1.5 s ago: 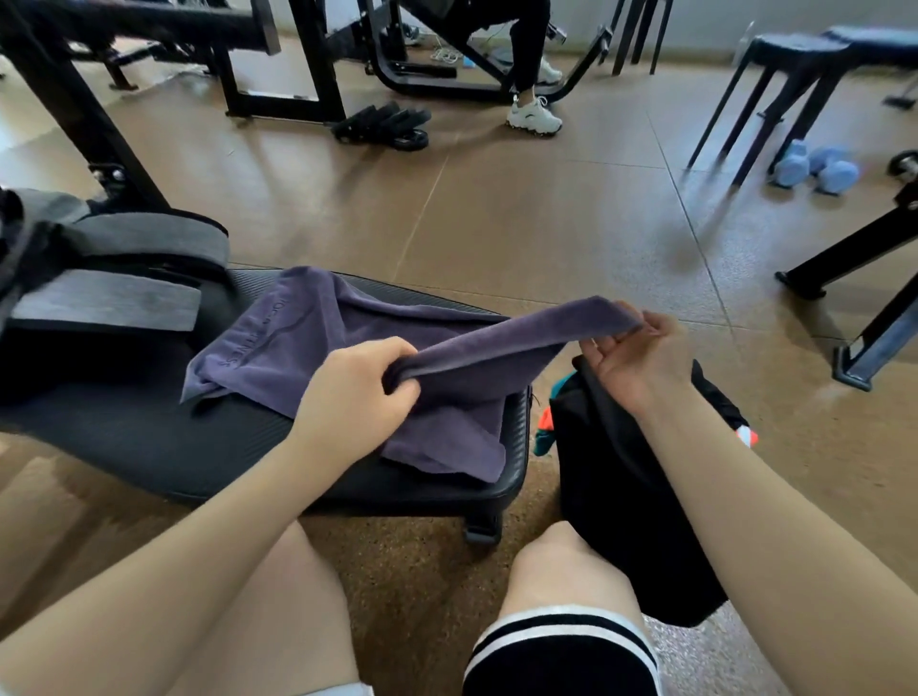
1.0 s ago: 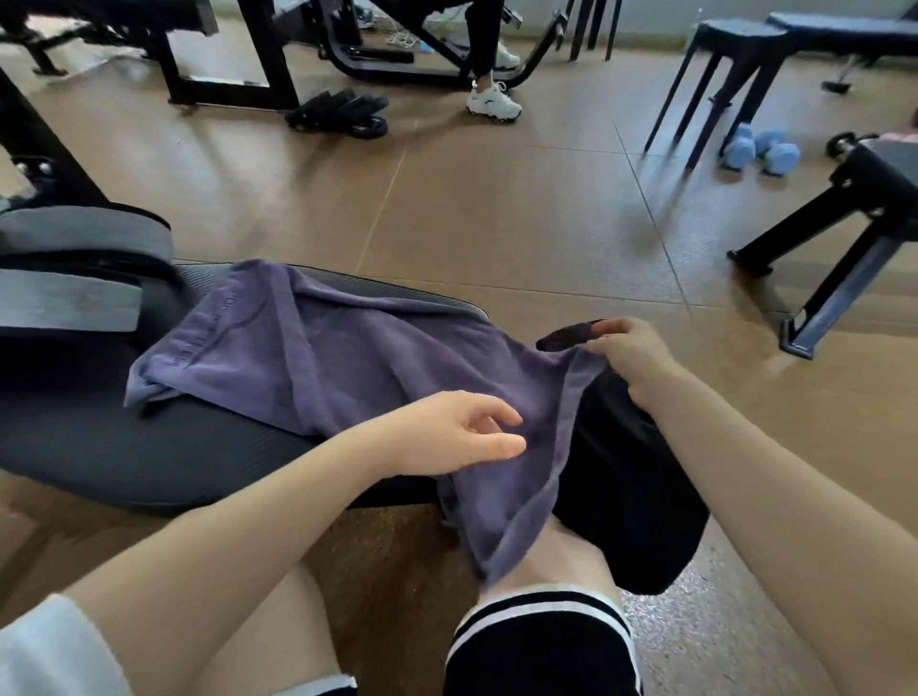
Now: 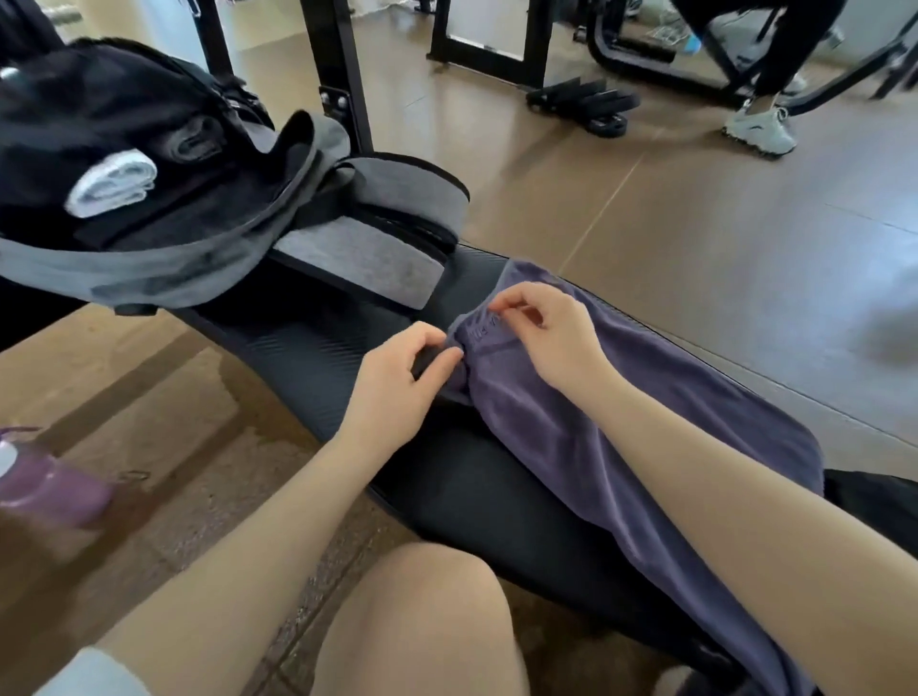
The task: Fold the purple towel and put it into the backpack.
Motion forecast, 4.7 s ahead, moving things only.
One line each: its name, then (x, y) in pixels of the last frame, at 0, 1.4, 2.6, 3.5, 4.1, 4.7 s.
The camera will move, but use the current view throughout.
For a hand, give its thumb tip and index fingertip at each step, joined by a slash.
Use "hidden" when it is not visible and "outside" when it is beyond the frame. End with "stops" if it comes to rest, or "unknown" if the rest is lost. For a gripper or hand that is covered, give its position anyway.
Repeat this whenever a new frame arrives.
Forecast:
purple towel: (588, 438) (496, 356) (625, 438) (632, 486) (595, 430) (634, 426)
left hand: (456, 351)/(452, 353) (280, 194)/(286, 198) outside (605, 281)/(601, 288) (535, 246)/(528, 237) (576, 503)/(561, 472)
right hand: (510, 308)/(488, 304) (536, 152)/(528, 144) (842, 473)/(834, 463) (828, 410)/(860, 416) (769, 340)/(779, 340) (716, 535)/(712, 524)

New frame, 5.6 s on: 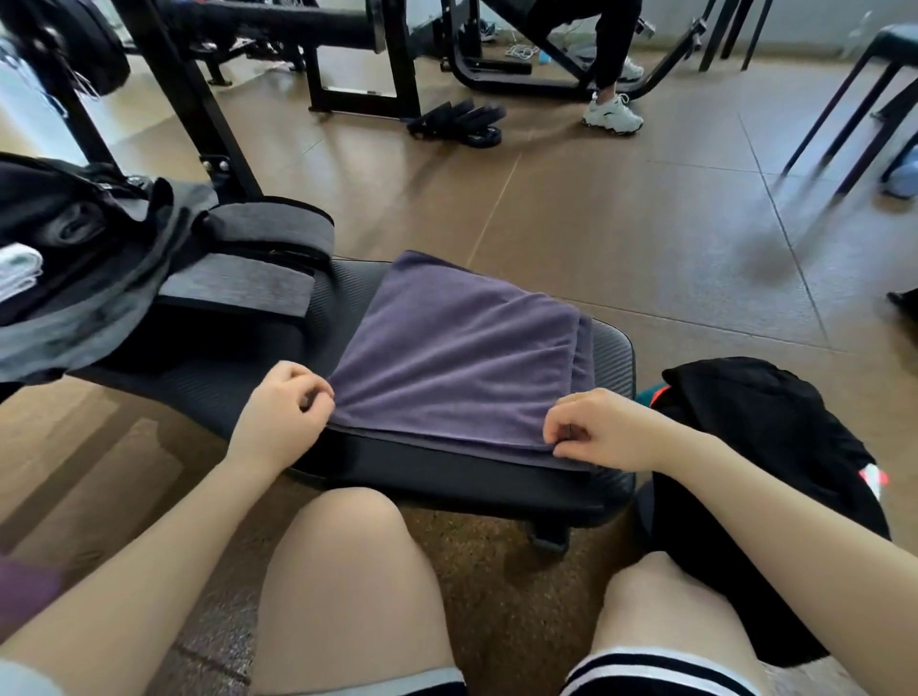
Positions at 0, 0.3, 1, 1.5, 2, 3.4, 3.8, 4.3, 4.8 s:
purple towel: (466, 362) (468, 369) (478, 401) (477, 407) (491, 392) (504, 369) stops
left hand: (321, 394)/(329, 391) (352, 409)/(334, 396) (445, 341)/(432, 307) (441, 300)/(422, 270) (444, 298)/(428, 272) (450, 483)/(453, 383) (424, 442)/(420, 428) (390, 389)/(409, 380) (396, 299)/(406, 297)
right hand: (552, 453)/(546, 448) (581, 457)/(565, 467) (577, 330)/(579, 339) (561, 303)/(566, 307) (579, 303)/(605, 292) (495, 472)/(476, 409) (588, 462)/(563, 430) (613, 402)/(613, 398) (621, 332)/(620, 339)

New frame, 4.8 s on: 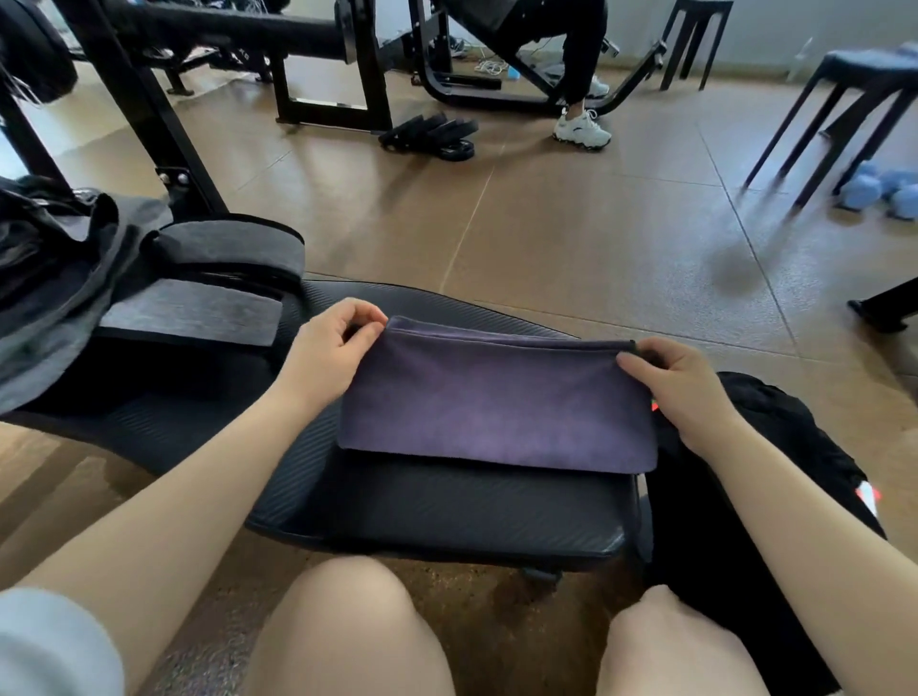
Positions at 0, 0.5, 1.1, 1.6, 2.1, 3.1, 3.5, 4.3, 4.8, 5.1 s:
purple towel: (499, 402) (502, 387) (490, 376) (501, 391) (490, 407) (480, 392) (479, 397) (446, 383) (471, 384) (459, 393)
left hand: (375, 326)/(387, 325) (410, 304)/(412, 309) (480, 369)/(463, 323) (495, 419)/(459, 332) (611, 438)/(599, 372) (521, 349)/(528, 354) (507, 364)/(508, 364) (405, 369)/(396, 366) (452, 456)/(460, 417) (425, 463)/(452, 420)
right hand: (615, 356)/(617, 364) (606, 339)/(611, 345) (479, 379)/(484, 340) (591, 367)/(622, 360) (615, 418)/(612, 421) (501, 391)/(494, 385) (497, 429)/(500, 352) (435, 416)/(479, 343) (481, 425)/(462, 369) (483, 391)/(462, 346)

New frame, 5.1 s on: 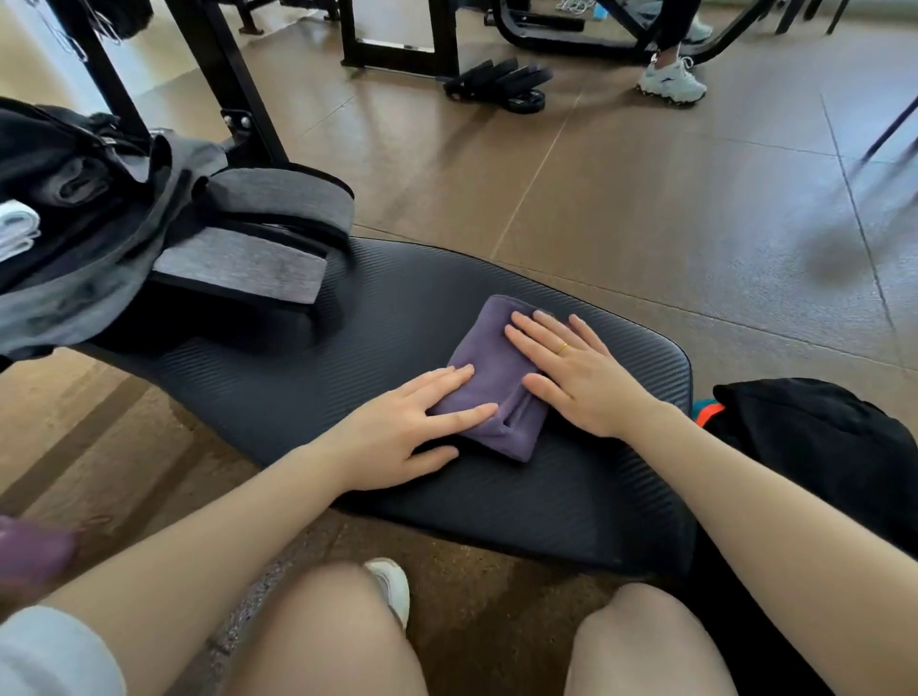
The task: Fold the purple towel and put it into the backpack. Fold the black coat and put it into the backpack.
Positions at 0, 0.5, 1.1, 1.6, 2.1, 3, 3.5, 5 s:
purple towel: (499, 376) (485, 374) (178, 258) (70, 180) (74, 210) outside (23, 218) (23, 218)
black and grey backpack: (86, 222) (86, 222) (86, 222) (86, 222) (43, 249) (24, 212) (21, 224) outside
black coat with orange panels: (818, 466) (818, 466) hidden hidden hidden hidden hidden (818, 543)
left hand: (456, 444)/(489, 403) (461, 445)/(455, 356) (122, 240)/(104, 203) outside outside outside outside/(0, 190) (719, 346)/(734, 348)
right hand: (525, 376)/(507, 324) (516, 410)/(488, 379) (116, 232)/(105, 186) (21, 100)/(39, 112) (40, 146)/(55, 161) outside/(1, 169) outside/(8, 154) (770, 478)/(795, 470)

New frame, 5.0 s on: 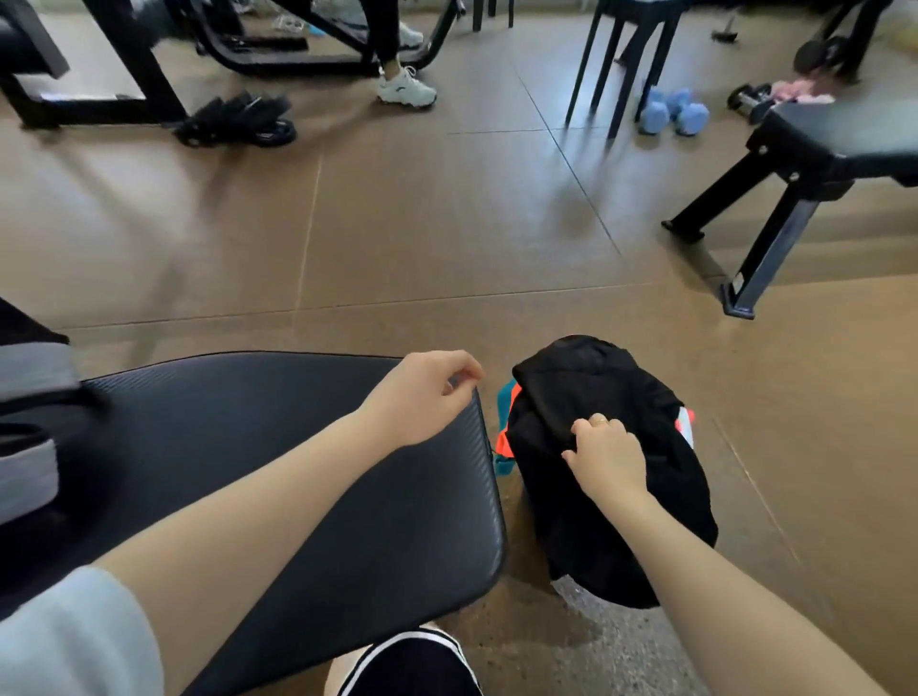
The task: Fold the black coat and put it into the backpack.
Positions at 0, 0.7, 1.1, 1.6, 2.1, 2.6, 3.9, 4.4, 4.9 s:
black coat with orange panels: (610, 466) (527, 390) (356, 431) (284, 539) (257, 541) (218, 536) (147, 571) outside hidden
left hand: (470, 377)/(484, 371) (467, 335)/(448, 228) (170, 316)/(178, 323) (34, 456)/(18, 420) (95, 570)/(108, 539) outside outside outside unknown
right hand: (561, 440)/(575, 423) (555, 151)/(535, 159) (378, 142)/(356, 158) (77, 515)/(68, 504) (150, 553)/(153, 547) (212, 379)/(181, 386) outside (23, 208)/outside unknown

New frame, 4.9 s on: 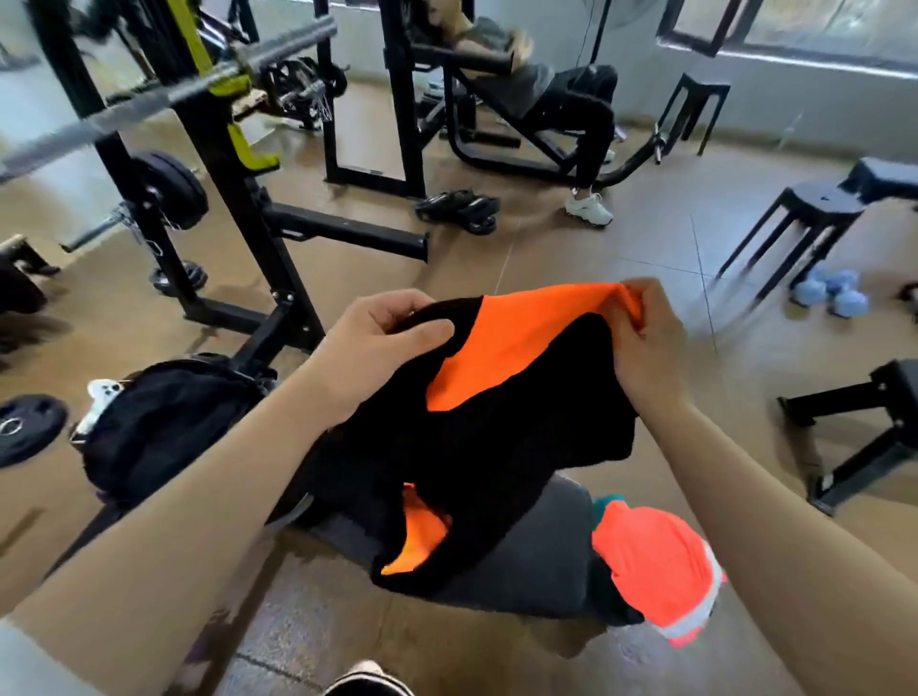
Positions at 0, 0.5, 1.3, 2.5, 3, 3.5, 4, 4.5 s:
black coat with orange panels: (488, 416) (660, 488) (737, 621) (680, 649) (709, 607) (687, 573) (674, 611) (736, 637)
left hand: (441, 329)/(442, 342) (536, 403)/(526, 396) (741, 467)/(763, 448) (668, 483)/(670, 462) (702, 596)/(671, 515) (573, 560)/(570, 565) (607, 561)/(626, 538) (738, 666)/(726, 650)
right hand: (607, 300)/(606, 298) (741, 341)/(726, 339) (711, 483)/(702, 474) (694, 476)/(678, 424) (702, 469)/(704, 483) (751, 448)/(737, 451) (796, 444)/(776, 453) (761, 501)/(753, 508)

